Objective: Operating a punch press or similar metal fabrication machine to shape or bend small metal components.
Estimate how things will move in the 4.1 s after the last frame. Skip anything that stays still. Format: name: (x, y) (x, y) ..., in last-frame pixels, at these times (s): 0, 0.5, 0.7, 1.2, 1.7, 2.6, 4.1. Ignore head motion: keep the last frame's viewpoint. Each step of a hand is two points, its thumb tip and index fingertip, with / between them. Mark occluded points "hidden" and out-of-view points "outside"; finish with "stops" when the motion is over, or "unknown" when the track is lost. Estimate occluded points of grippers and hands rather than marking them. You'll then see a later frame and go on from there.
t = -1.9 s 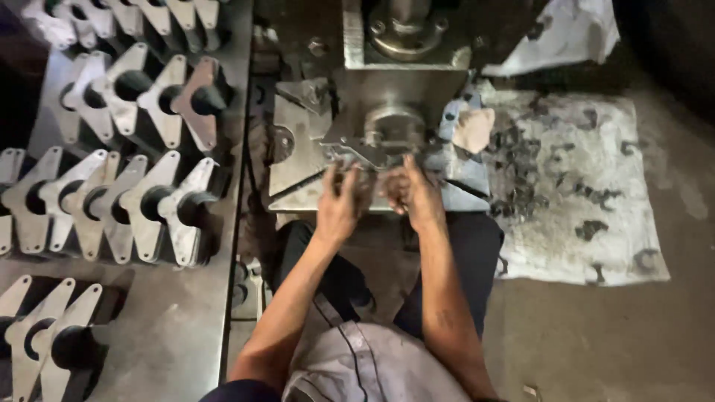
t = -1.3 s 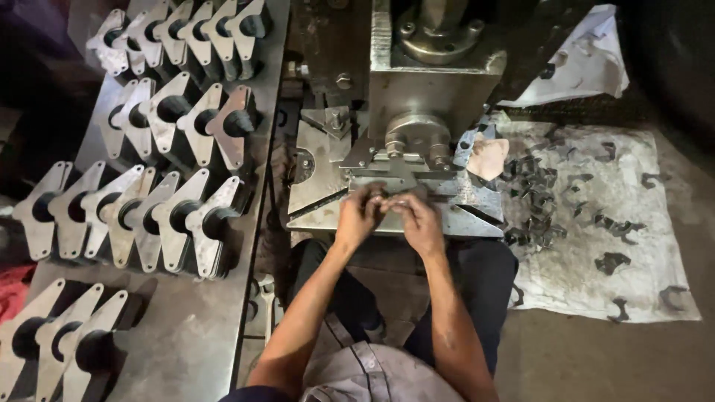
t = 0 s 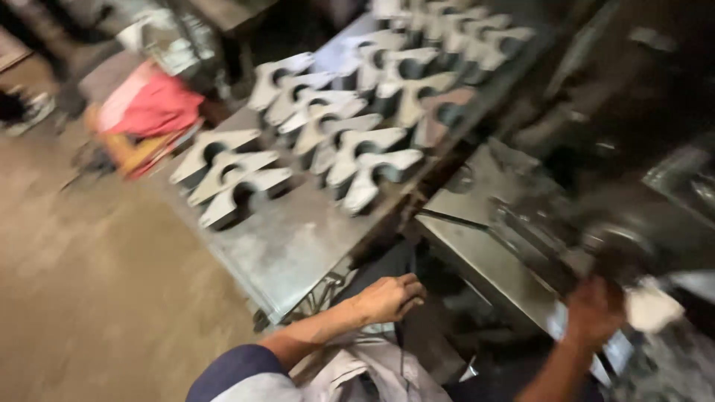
stack of notched metal plates: (244, 192) (244, 192) (244, 192) (241, 196) (247, 197) (314, 234) (347, 281)
left hand: (417, 300)/(421, 293) (237, 230)/(205, 210) (228, 227)/(188, 216) (226, 231)/(195, 217) (242, 247)/(213, 227) (313, 232)/(284, 221) (337, 278)/(328, 261)

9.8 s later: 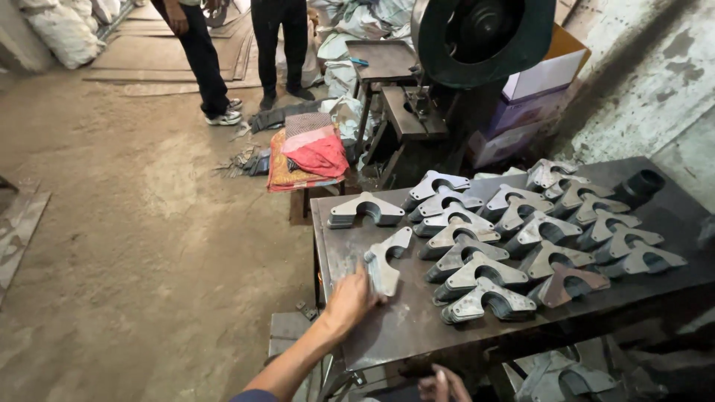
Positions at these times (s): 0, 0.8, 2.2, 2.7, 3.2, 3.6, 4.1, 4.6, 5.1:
stack of notched metal plates: (382, 259) (391, 252) (398, 327) (400, 331) (402, 319) (375, 296) (392, 303) (392, 306) (453, 386)
left hand: (379, 294)/(359, 268) (391, 244)/(386, 237) (424, 295)/(416, 290) (427, 297)/(420, 291) (414, 274)/(414, 264) (362, 251)/(365, 251) (390, 267)/(389, 252) (385, 265)/(386, 270) (492, 319)/(476, 326)
right hand: (443, 376)/(437, 368) (376, 283)/(402, 262) unknown

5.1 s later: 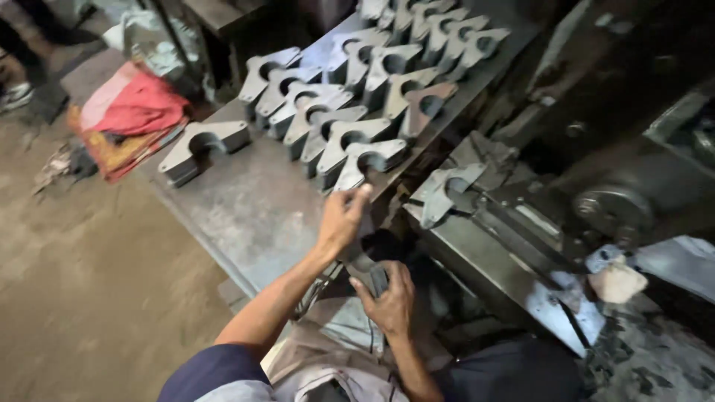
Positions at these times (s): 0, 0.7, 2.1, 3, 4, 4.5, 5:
stack of notched metal plates: (362, 264) (470, 187) (444, 179) (454, 180) stops
single notched metal plate: hidden hidden hidden hidden (440, 188) (490, 240) (502, 229)
left hand: (365, 188)/(362, 200) (484, 173)/(480, 159) (460, 176)/(454, 163) (465, 167)/(463, 169) (453, 160)/(449, 157) (495, 221)/(485, 216) (483, 253)/(479, 257)
right hand: (353, 279)/(375, 265) (466, 198)/(459, 204) (417, 203)/(454, 200) (422, 202)/(451, 204) (446, 273)/(452, 260) (496, 270)/(475, 260) (506, 248)/(499, 255)

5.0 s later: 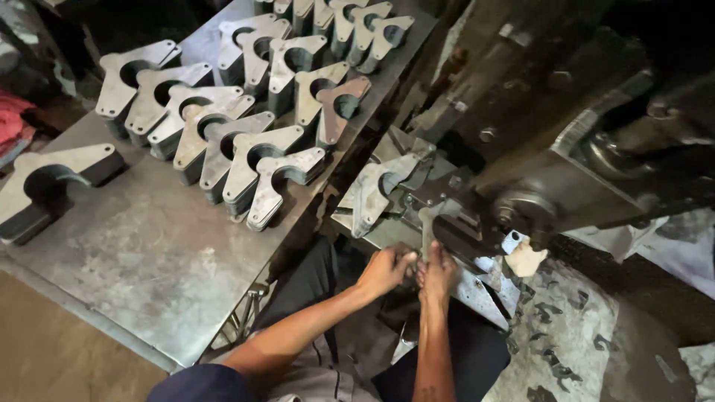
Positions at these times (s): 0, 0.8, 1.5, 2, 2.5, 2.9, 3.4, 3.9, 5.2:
single notched metal plate: (429, 223) (431, 210) (423, 204) (421, 202) (420, 202) (421, 208) (420, 205) (436, 222) (466, 223)
left hand: (414, 252)/(411, 255) (412, 385)/(413, 370) outside/(447, 397) (404, 352)/(415, 321) (364, 290)/(365, 288) (372, 305)/(373, 305) (377, 296)/(377, 294) (412, 250)/(428, 228) (427, 264)/(436, 258)
right hand: (434, 241)/(428, 247) (440, 230)/(429, 244) (434, 228)/(427, 233) (430, 227)/(420, 232) (428, 223)/(415, 232) (428, 227)/(416, 238) (428, 225)/(416, 234) (459, 232)/(433, 235) (464, 243)/(457, 236)

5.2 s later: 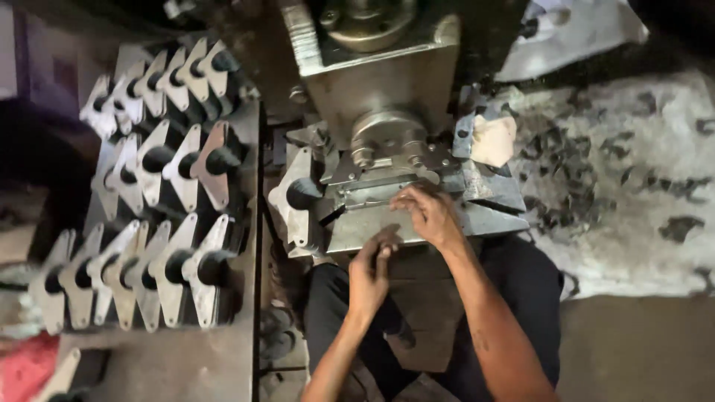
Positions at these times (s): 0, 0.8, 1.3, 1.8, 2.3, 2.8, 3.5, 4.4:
single notched metal plate: (397, 179) (391, 169) (395, 174) (546, 125) hidden hidden hidden hidden
single notched metal plate: hidden (283, 187) (274, 205) (363, 194) (368, 198) (357, 193) (369, 202) (389, 166)
left hand: (388, 244)/(393, 232) (285, 196)/(260, 208) (271, 189)/(258, 191) (359, 193)/(357, 203) (361, 184)/(355, 189) (377, 259)/(374, 260) (361, 199)/(360, 194) (326, 230)/(321, 222)
right hand: (410, 197)/(399, 196) (400, 200)/(389, 200) (397, 188)/(413, 162) (503, 156)/(487, 154) (379, 199)/(377, 208) (376, 199)/(375, 211) (415, 184)/(396, 181) (390, 201)/(387, 200)

